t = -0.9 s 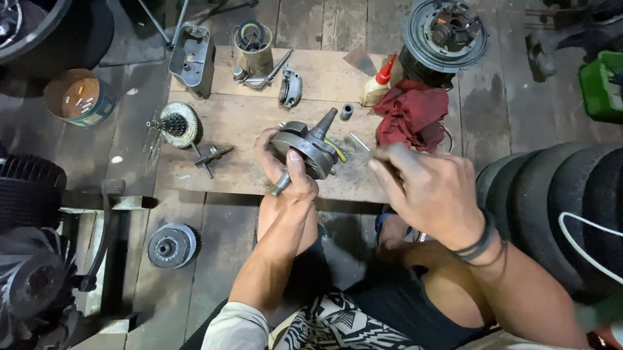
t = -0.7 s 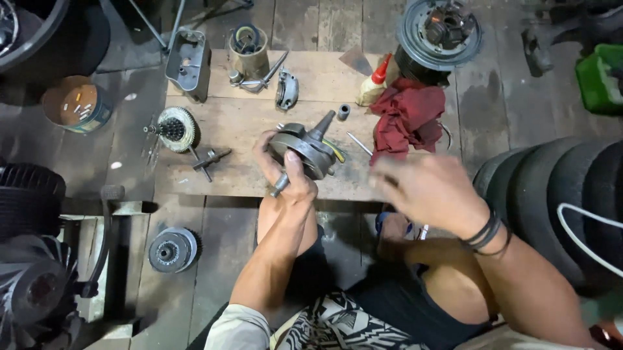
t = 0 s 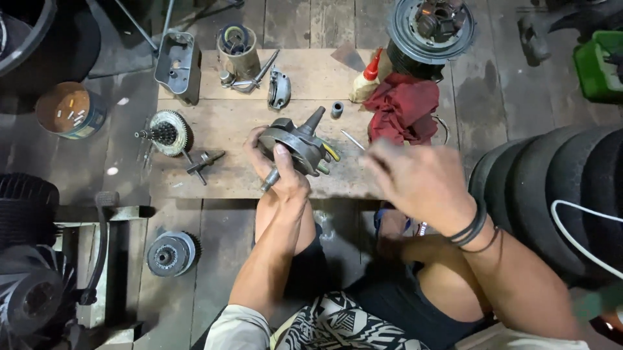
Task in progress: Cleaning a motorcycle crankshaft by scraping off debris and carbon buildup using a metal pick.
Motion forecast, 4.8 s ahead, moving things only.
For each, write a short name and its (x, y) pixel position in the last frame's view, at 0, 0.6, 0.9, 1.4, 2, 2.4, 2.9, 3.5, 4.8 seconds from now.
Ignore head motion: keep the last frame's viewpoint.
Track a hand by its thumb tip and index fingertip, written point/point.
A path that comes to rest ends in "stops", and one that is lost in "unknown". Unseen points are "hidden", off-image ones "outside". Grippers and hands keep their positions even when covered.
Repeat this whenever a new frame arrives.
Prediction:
steel crankshaft with connecting rod: (293, 149) (299, 148) (307, 147) (304, 146) (301, 146) (300, 146) (299, 150) (333, 144) (326, 145)
thin metal pick: hidden hidden hidden (343, 149) (342, 137) (339, 150) (390, 110) (408, 123) (399, 121)
left hand: (284, 147)/(267, 129) (285, 146)/(271, 128) (297, 144)/(281, 126) (294, 144)/(276, 125) (288, 145)/(274, 126) (285, 145)/(270, 127) (271, 142)/(284, 125) (310, 140)/(338, 141) (301, 130)/(318, 111)
right hand: (369, 163)/(374, 161) (373, 172)/(387, 177) (378, 171)/(383, 170) (351, 157)/(357, 160) (352, 146)/(360, 148) (337, 163)/(348, 168) (373, 120)/(373, 125) (378, 124)/(377, 127) (376, 128)/(373, 129)

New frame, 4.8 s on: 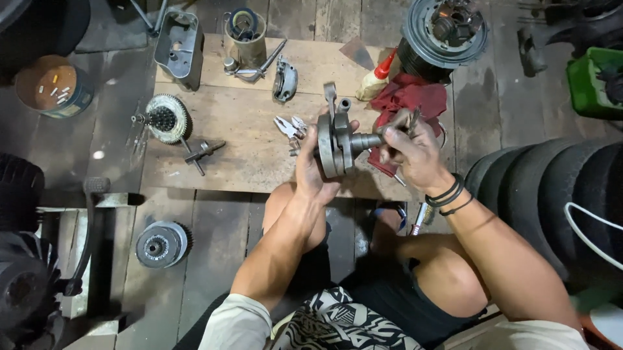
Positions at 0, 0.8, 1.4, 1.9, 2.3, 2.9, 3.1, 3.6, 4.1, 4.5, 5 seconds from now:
steel crankshaft with connecting rod: (336, 143) (334, 142) (329, 159) (334, 162) (340, 169) (343, 171) (344, 171) (341, 169) (348, 174) (345, 171) (348, 175)
thin metal pick: (412, 123) (415, 114) (457, 147) (370, 157) (371, 147) (373, 133) (375, 134) (373, 156) (393, 120) (380, 158) (425, 99)
left hand: (313, 126)/(329, 108) (326, 155)/(316, 106) (310, 136)/(330, 123) (322, 141)/(337, 123) (328, 149)/(344, 130) (334, 152)/(355, 131) (335, 152)/(353, 132) (330, 149)/(346, 131) (337, 155)/(355, 135) (338, 152)/(355, 135) (339, 157)/(356, 141)
right hand: (388, 129)/(384, 130) (425, 127)/(417, 117) (434, 146)/(418, 136) (365, 155)/(356, 169) (366, 146)/(360, 156) (363, 135)/(367, 144) (364, 130)/(364, 140) (368, 156)/(365, 163) (381, 123)/(394, 132) (373, 159)/(373, 167) (431, 85)/(423, 105)

